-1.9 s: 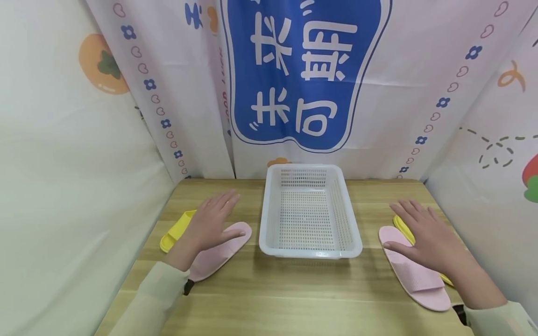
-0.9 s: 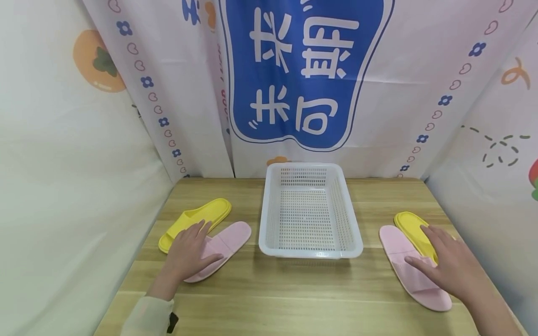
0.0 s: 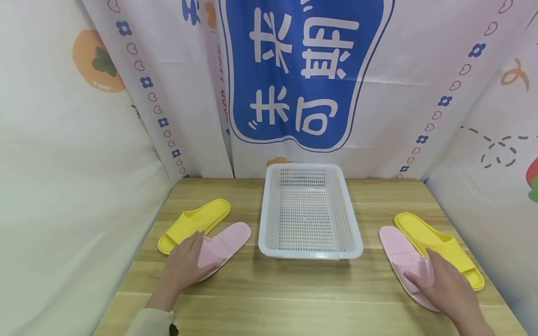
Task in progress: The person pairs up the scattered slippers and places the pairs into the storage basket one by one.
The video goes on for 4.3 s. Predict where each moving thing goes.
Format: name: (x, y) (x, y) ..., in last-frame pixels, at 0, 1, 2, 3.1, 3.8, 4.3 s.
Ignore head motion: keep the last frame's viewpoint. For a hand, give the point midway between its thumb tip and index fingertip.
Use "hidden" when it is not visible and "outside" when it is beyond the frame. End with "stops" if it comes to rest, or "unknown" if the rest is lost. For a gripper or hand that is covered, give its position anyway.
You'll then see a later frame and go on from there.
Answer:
pink slipper: (217, 250) (217, 250) (217, 249) (215, 247) (212, 237) (211, 230)
pink slipper: (412, 267) (410, 265) (410, 265) (411, 264) (416, 253) (420, 243)
left hand: (205, 247) (206, 252) (206, 252) (203, 248) (199, 239) (199, 232)
right hand: (408, 262) (405, 271) (407, 271) (410, 270) (413, 260) (421, 251)

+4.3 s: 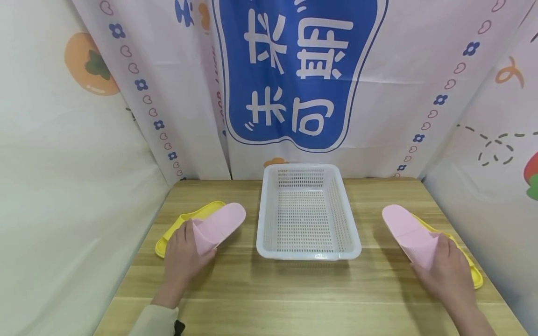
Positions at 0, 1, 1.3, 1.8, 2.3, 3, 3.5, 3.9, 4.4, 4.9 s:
pink slipper: (208, 233) (214, 219) (217, 216) (224, 213) (233, 212) (241, 213) (245, 213) (248, 213) (253, 214) (258, 214)
pink slipper: (418, 243) (420, 227) (418, 225) (412, 219) (405, 217) (397, 214) (390, 213) (386, 212) (378, 211) (371, 211)
left hand: (196, 235) (200, 221) (202, 220) (209, 217) (218, 216) (226, 215) (230, 214) (234, 214) (239, 214) (244, 214)
right hand: (419, 250) (424, 237) (421, 232) (417, 228) (410, 226) (402, 224) (396, 222) (390, 222) (384, 221) (377, 220)

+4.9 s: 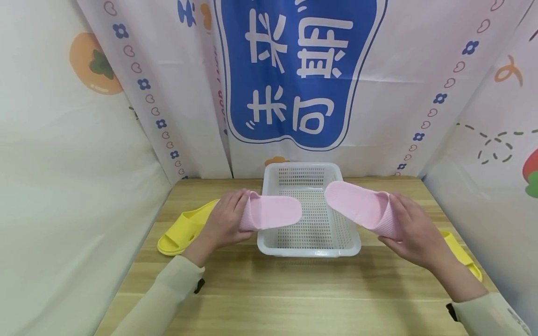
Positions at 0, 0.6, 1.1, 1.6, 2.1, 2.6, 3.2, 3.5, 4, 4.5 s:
pink slipper: (259, 212) (267, 211) (270, 211) (272, 209) (274, 208) (278, 207) (282, 207) (283, 207) stops
pink slipper: (370, 208) (364, 210) (360, 210) (357, 209) (355, 210) (351, 210) (345, 211) (341, 212) (335, 213) (331, 214)
left hand: (245, 211) (254, 211) (258, 211) (260, 209) (263, 208) (267, 207) (271, 207) (274, 207) (277, 207) (282, 208)
right hand: (376, 217) (370, 217) (366, 215) (362, 215) (358, 214) (354, 214) (350, 217) (343, 216) (336, 217) (332, 218)

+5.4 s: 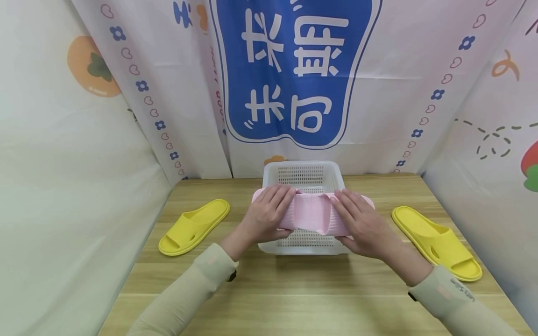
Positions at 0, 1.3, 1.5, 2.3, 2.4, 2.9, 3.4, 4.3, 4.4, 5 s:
pink slipper: (292, 210) (300, 213) (299, 213) (302, 214) stops
pink slipper: (325, 213) (321, 215) (321, 214) (320, 216) (320, 216) (320, 217) (320, 216) (319, 218) (319, 219) (317, 223)
left hand: (286, 210) (294, 214) (295, 214) (298, 215) stops
right hand: (327, 218) (320, 219) (320, 219) (318, 219) (318, 220) (316, 221) (317, 219) (318, 227) (319, 229) (319, 235)

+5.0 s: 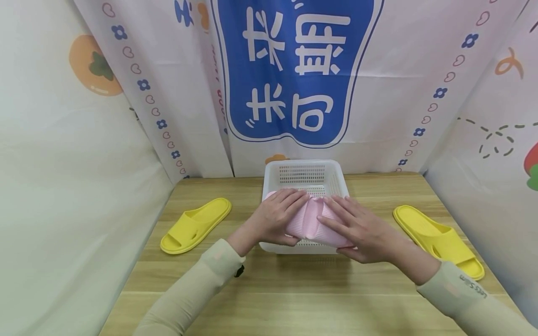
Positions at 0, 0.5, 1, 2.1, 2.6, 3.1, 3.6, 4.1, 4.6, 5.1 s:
pink slipper: (302, 217) (302, 219) (303, 219) (302, 214) (305, 205) (310, 197) (312, 193) (314, 189) (315, 185) (314, 180)
pink slipper: (318, 222) (317, 224) (318, 224) (319, 221) (322, 215) (326, 208) (328, 206) (327, 202) (327, 198) (323, 194)
left hand: (298, 217) (299, 219) (299, 219) (296, 215) (288, 213) (276, 214) (270, 219) (265, 221) unknown
right hand: (320, 234) (320, 236) (320, 237) (321, 234) (323, 227) (325, 221) (327, 219) (326, 215) (324, 209) (318, 204)

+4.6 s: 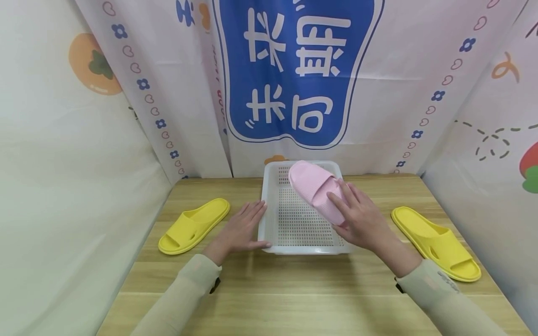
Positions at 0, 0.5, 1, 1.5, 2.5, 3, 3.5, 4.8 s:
pink slipper: (327, 199) (323, 195) (320, 193) (317, 195) (318, 197) (319, 198) (322, 199) (322, 205)
right hand: (324, 210) (318, 205) (313, 202) (310, 202) (306, 199) (305, 200) (305, 201) (305, 206)

